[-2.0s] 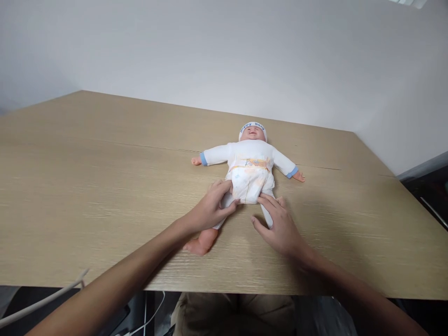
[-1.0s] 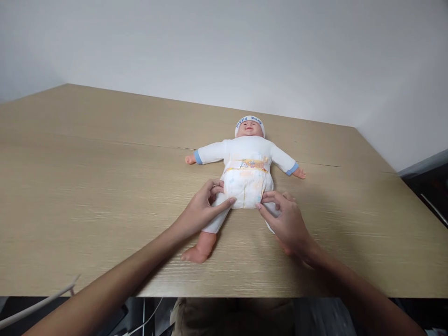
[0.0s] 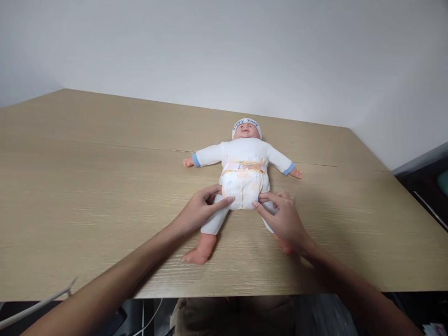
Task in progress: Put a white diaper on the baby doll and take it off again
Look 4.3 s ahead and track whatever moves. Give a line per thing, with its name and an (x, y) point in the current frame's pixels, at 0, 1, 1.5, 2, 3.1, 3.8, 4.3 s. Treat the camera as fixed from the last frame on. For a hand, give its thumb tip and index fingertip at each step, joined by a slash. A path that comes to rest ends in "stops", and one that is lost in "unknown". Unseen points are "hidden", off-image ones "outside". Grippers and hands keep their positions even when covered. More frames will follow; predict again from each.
left hand: (236, 198)/(234, 197) (236, 197)/(233, 196) (236, 196)/(234, 196) (236, 199)/(234, 194) (235, 195)/(234, 192) (216, 163)/(209, 153) (221, 166)/(215, 163)
right hand: (254, 203)/(255, 202) (258, 199)/(259, 201) (255, 205)/(256, 201) (256, 205)/(255, 203) (252, 203)/(256, 203) (281, 167)/(282, 157) (267, 166)/(267, 155)

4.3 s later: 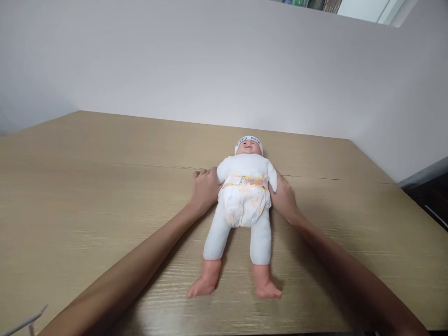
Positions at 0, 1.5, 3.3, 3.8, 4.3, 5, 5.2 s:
baby doll in white outfit: (245, 190) outside outside outside outside outside outside
white diaper: (244, 201) outside outside outside outside outside outside
left hand: (223, 181)/(217, 178) outside outside outside unknown
right hand: (269, 181)/(269, 169) outside outside unknown

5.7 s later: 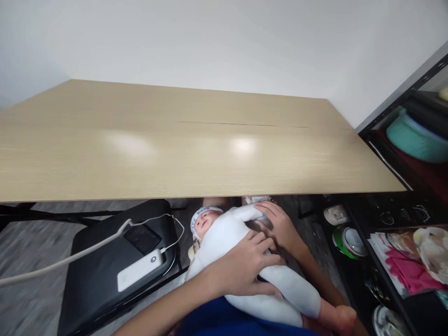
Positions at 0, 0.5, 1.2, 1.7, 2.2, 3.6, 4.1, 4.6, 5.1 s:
baby doll in white outfit: (238, 254) (238, 255) (246, 221) (245, 171) (240, 143) (236, 126) (237, 123) (237, 118) (237, 118)
white diaper: (258, 200) (258, 200) (258, 200) (258, 200) (258, 200) (258, 200) (258, 200) (258, 200) (250, 204)
left hand: (286, 298)/(285, 266) (204, 275)/(201, 264) (199, 223)/(197, 203) (215, 157)/(209, 153) (215, 132)/(207, 126) (204, 121)/(198, 115) (200, 122)/(197, 115) unknown
right hand: (258, 219)/(250, 207) (243, 218)/(242, 218) (273, 186)/(271, 179) (271, 157)/(274, 155) (260, 133)/(264, 129) (259, 123)/(264, 122) (262, 123)/(265, 114) unknown

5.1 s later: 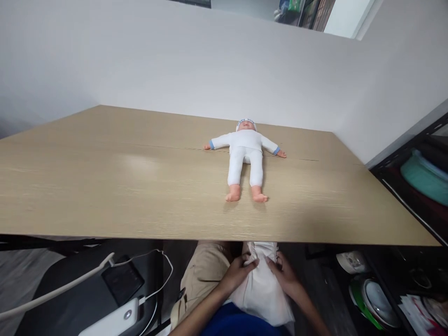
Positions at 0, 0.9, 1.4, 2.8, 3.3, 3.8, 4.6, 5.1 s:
baby doll in white outfit: (246, 150) (246, 150) (246, 150) (244, 150) (247, 139) (244, 137) (240, 137) (245, 145)
white diaper: (261, 282) (244, 264) (245, 269) (241, 232) (244, 225) (240, 185) (237, 175) (241, 176)
left hand: (263, 261)/(260, 266) (242, 269)/(237, 255) (243, 266)/(237, 259) (255, 184)/(262, 183) (257, 152)/(261, 142) (255, 149)/(259, 139) (256, 151)/(260, 140) (250, 169)/(252, 155)
right hand: (267, 257)/(268, 258) (257, 258)/(255, 254) (250, 254)/(248, 231) (229, 237)/(229, 210) (224, 198)/(228, 182) (228, 164)/(231, 158) (248, 173)/(249, 167) (257, 168)/(253, 154)

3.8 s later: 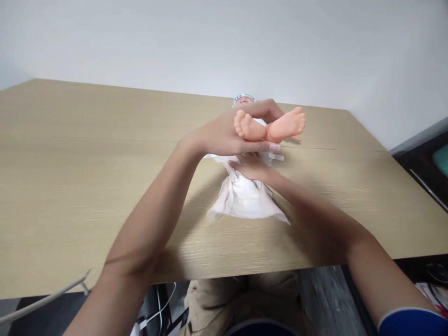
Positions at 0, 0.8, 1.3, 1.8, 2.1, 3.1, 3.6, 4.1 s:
baby doll in white outfit: (255, 128) (252, 128) (262, 143) (252, 146) (251, 144) (250, 162) stops
white diaper: (245, 187) (244, 181) (252, 185) (252, 185) (252, 185) (248, 142) (248, 151) (249, 166)
left hand: (280, 150)/(283, 131) (281, 155)/(285, 134) (271, 184)/(271, 159) (223, 203)/(235, 193) (220, 201)/(236, 194) (235, 120)/(229, 128) (240, 127)/(229, 141) (240, 123)/(238, 127)
right hand: (228, 160)/(231, 151) (258, 175)/(258, 167) (271, 171)/(267, 151) (286, 186)/(269, 184) (286, 186)/(270, 186) (262, 127)/(265, 134) unknown

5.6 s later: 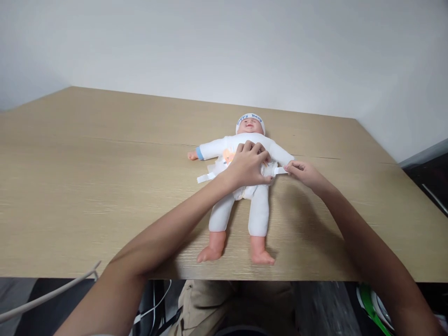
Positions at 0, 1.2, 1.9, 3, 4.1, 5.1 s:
left hand: (270, 178)/(267, 163) (268, 177)/(270, 148) (219, 166)/(220, 163) (210, 158)/(204, 170) (230, 156)/(227, 154) (226, 168)/(241, 157)
right hand: (282, 166)/(292, 175) (268, 165)/(264, 163) (273, 171)/(264, 152) (219, 167)/(225, 174) (232, 154)/(240, 158) (251, 140)/(251, 134)

